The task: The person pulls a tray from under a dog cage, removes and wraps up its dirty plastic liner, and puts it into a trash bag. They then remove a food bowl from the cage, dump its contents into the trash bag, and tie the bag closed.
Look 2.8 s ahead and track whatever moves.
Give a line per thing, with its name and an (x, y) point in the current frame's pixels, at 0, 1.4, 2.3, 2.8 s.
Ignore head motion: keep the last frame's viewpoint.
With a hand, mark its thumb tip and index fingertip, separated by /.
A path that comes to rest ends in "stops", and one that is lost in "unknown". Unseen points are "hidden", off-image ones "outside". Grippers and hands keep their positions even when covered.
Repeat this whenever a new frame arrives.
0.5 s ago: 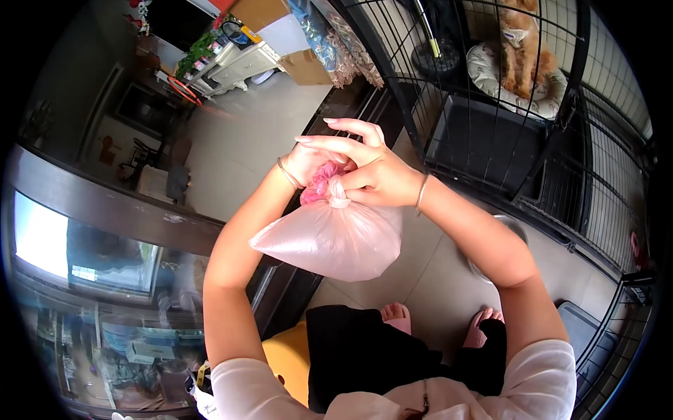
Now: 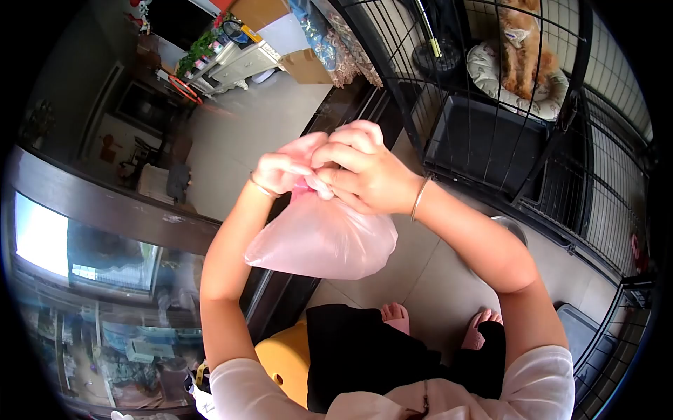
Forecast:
pink plastic trash bag: (328, 233) (115, 103) (60, 110) (60, 228)
left hand: (300, 164)/(323, 157) (144, 64)/(150, 71) (90, 112)/(111, 113) (54, 152)/(69, 169)
right hand: (333, 190)/(321, 181) (122, 72)/(123, 68) unknown

